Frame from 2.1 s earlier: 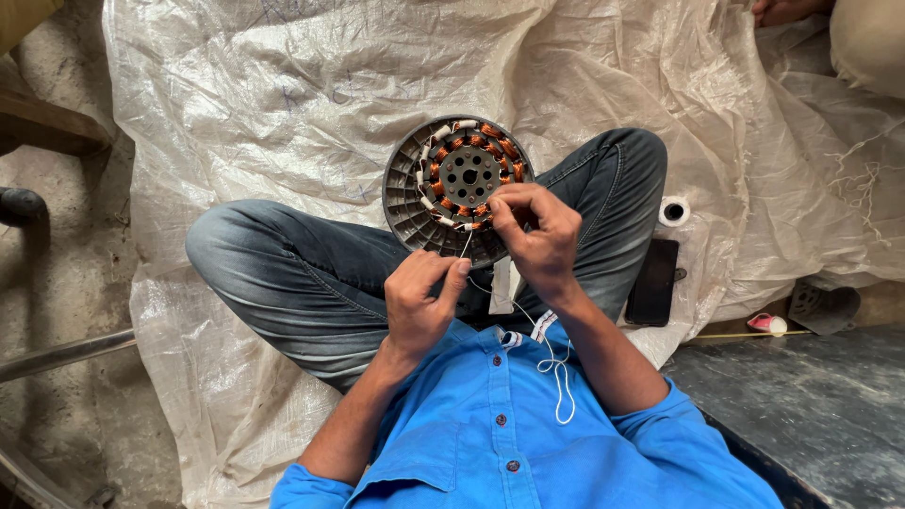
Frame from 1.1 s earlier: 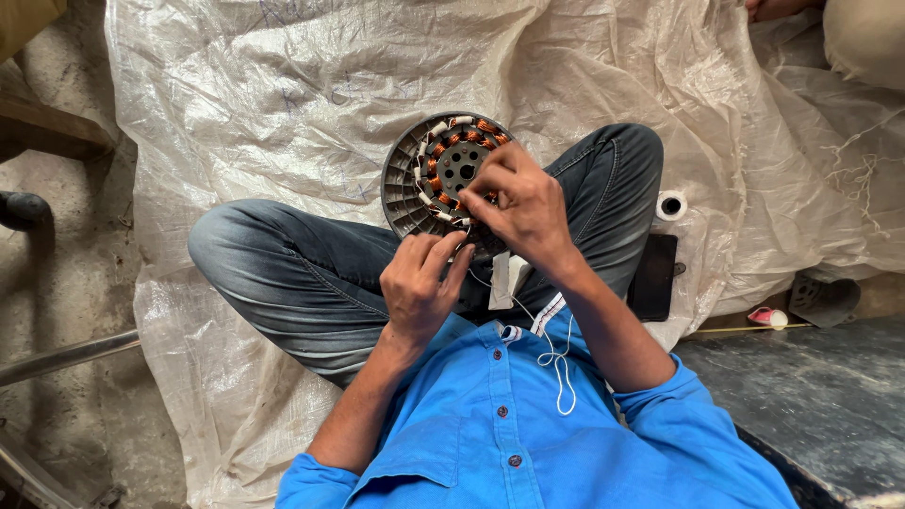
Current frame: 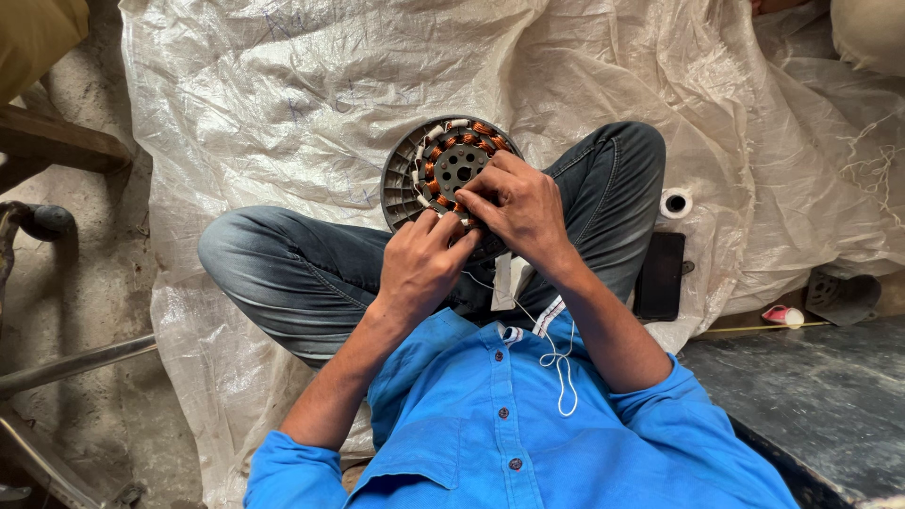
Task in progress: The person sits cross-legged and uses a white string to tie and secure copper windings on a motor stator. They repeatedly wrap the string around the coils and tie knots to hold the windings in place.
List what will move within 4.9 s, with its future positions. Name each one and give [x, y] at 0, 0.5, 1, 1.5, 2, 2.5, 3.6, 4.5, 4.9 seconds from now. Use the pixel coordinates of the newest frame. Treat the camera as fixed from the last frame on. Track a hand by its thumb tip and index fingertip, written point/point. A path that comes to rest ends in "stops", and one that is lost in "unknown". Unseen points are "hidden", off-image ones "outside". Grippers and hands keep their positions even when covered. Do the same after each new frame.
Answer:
white string: [546, 336] [510, 286] [470, 320] [494, 231] [462, 266] [518, 238] [556, 217] [484, 241] [481, 245]
left hand: [464, 246]/[477, 231] [480, 283]/[473, 267] [538, 378]/[541, 373] [466, 298]/[487, 294] [467, 283]/[488, 279] [457, 283]/[484, 276] [434, 267]/[457, 258] [465, 236]/[465, 214] [467, 239]/[466, 219]
right hand: [460, 196]/[472, 189] [466, 287]/[465, 254] [528, 319]/[506, 312] [766, 212]/[774, 193] [504, 244]/[516, 227] [700, 179]/[706, 177] [475, 256]/[479, 245] [485, 250]/[493, 244] [487, 258]/[490, 247]

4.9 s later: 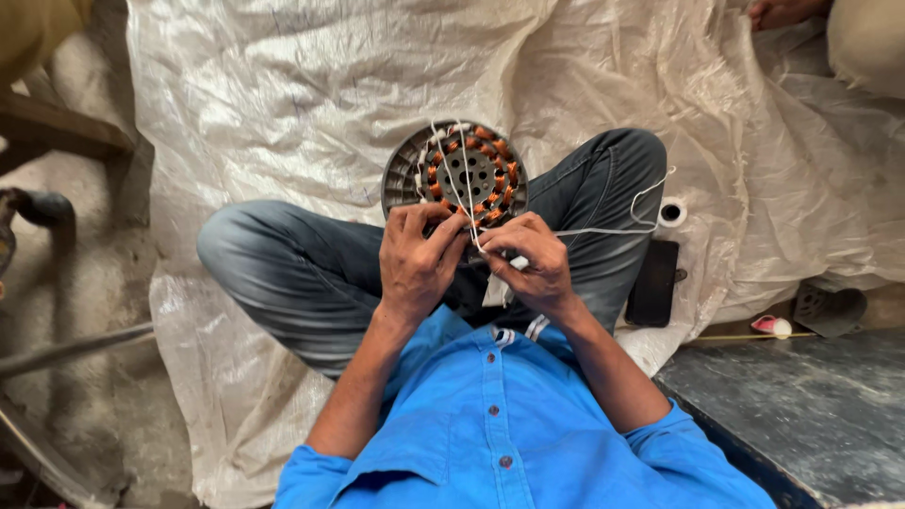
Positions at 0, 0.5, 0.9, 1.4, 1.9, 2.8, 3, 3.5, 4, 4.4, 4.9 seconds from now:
white string: [478, 245] [471, 247] [464, 223] [459, 219] [480, 232] [496, 254] [475, 250] [461, 295] [460, 268] [458, 270] [451, 316]
left hand: [464, 238]/[463, 218] [458, 245]/[457, 226] [459, 244]/[457, 227] [460, 246]/[464, 230] [457, 246]/[462, 226] [456, 245]/[456, 222] [455, 247]/[464, 227] [455, 249]/[460, 228] [444, 241]/[448, 224] [436, 237]/[446, 222] [443, 240]/[447, 219]
right hand: [483, 258]/[487, 247] [475, 254]/[480, 246] [471, 221]/[475, 216] [464, 222]/[470, 210] [491, 246]/[508, 230] [508, 266]/[521, 233] [470, 267]/[480, 253] [465, 337]/[469, 322] [485, 322]/[483, 335] [472, 337]/[478, 342] [459, 367]/[468, 358]

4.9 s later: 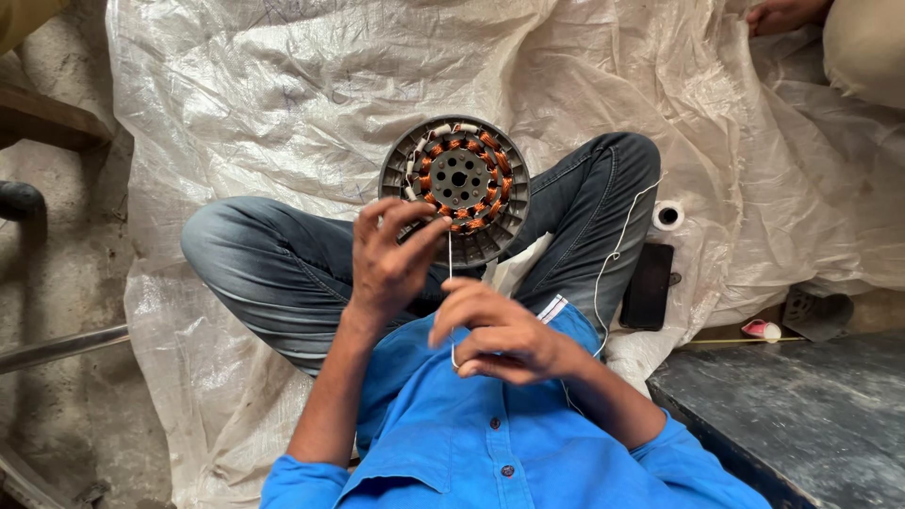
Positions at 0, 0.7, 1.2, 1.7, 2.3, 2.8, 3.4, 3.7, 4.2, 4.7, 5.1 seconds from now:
white string: [452, 318] [538, 315] [405, 248] [446, 289] [341, 235] [353, 235] [360, 230] [361, 231] [361, 233] [332, 224] [329, 222]
left hand: [441, 239]/[446, 218] [457, 329]/[451, 281] [200, 249]/[207, 239] [399, 304]/[407, 308] [474, 315]/[465, 293] [406, 273]/[381, 245] [475, 283]/[477, 274] [493, 282]/[491, 276] [460, 270]/[459, 254] [449, 241]/[445, 232] [451, 244]/[439, 232]
right hand: [461, 370]/[470, 361] [499, 324]/[502, 312] [588, 237]/[594, 229] [500, 303]/[499, 296] [482, 301]/[481, 291] [498, 283]/[493, 271] [478, 266]/[476, 252] [491, 261]/[484, 255] [483, 273]/[477, 265] [494, 242]/[499, 233] [492, 208]/[494, 199]

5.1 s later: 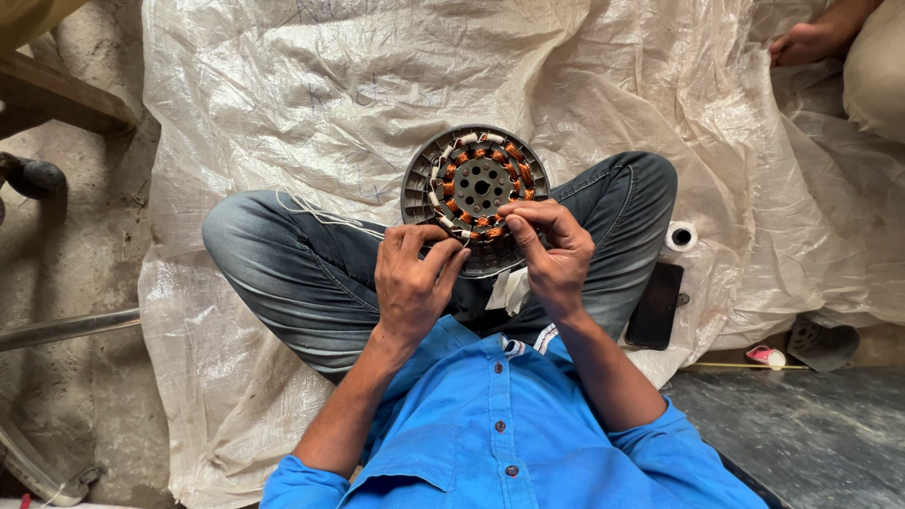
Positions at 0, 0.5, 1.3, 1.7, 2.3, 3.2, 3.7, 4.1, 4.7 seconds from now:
white string: [351, 223] [348, 223] [351, 220] [351, 224] [412, 253] [414, 280] [407, 302] [607, 274] [479, 260]
left hand: [467, 253]/[456, 241] [459, 244]/[451, 236] [473, 257]/[459, 243] [472, 251]/[461, 240] [460, 305]/[454, 300] [440, 320]/[436, 319] [410, 267]/[426, 266] [430, 255]/[455, 262] [442, 300]/[468, 289]
right hand: [511, 220]/[513, 212] [495, 214]/[495, 207] [492, 204]/[500, 203] [490, 203]/[496, 206] [488, 313]/[492, 299] [457, 286]/[479, 280] [457, 298]/[462, 291] [896, 312]/[877, 304] [491, 291]/[499, 281]

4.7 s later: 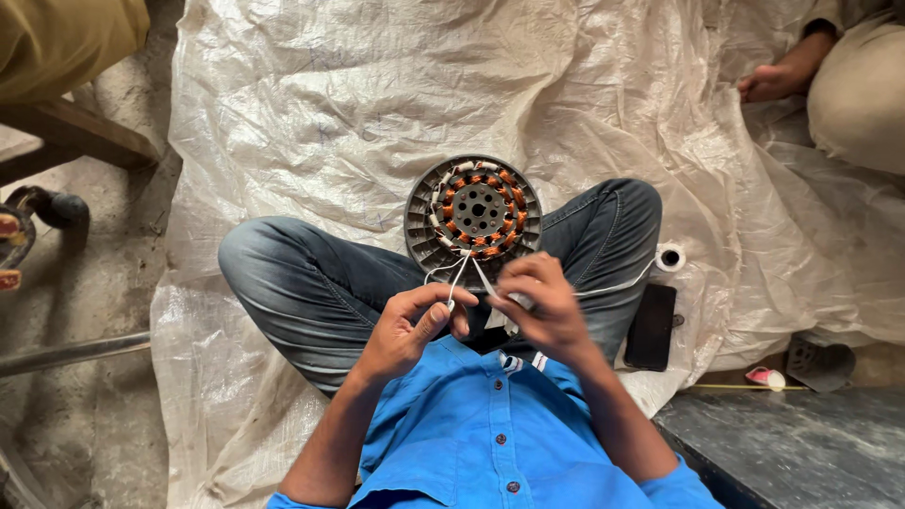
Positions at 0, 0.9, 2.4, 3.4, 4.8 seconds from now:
white string: [481, 276] [471, 264] [468, 247] [459, 227] [555, 335]
left hand: [445, 312]/[471, 303] [462, 223]/[465, 241] [417, 188]/[423, 184] [468, 253]/[466, 238] [472, 259]/[474, 239]
right hand: [494, 307]/[501, 296] [477, 288]/[480, 276] [482, 288]/[488, 280] [467, 220]/[475, 213] [475, 278]/[486, 264]

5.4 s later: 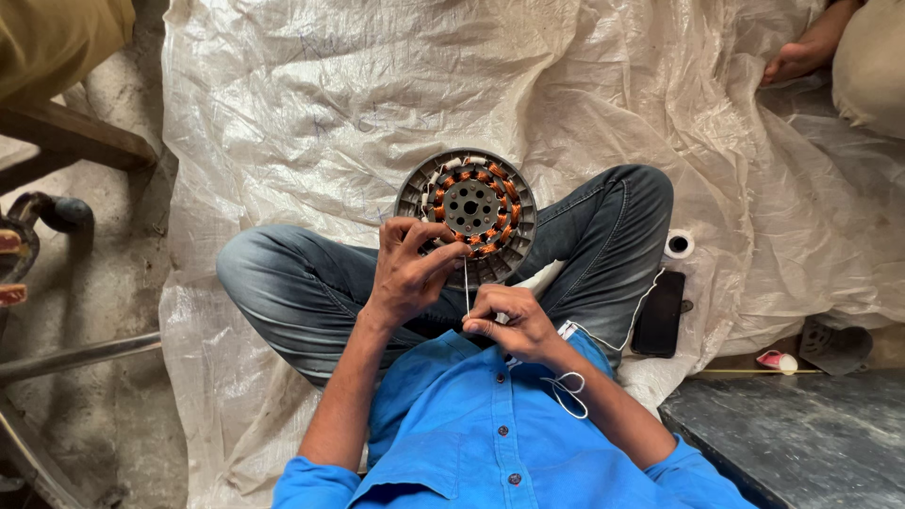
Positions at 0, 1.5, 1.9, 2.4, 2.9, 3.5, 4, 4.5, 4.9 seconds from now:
white string: [468, 297] [486, 273] [446, 294] [398, 259] [370, 263] stops
left hand: [459, 264]/[465, 248] [367, 294]/[353, 271] [466, 326]/[473, 322] [422, 283]/[390, 251] [471, 328]/[459, 289] [478, 345]/[483, 338] [517, 346]/[520, 325] [482, 304]/[489, 281] [476, 304]/[473, 297]
right hand: [464, 327]/[470, 324] [619, 257]/[623, 252] [496, 317]/[495, 304] [516, 302]/[516, 291] [529, 306]/[524, 296] [532, 277]/[530, 261] [564, 248]/[559, 234] [500, 297]/[496, 288] [498, 316]/[497, 304]

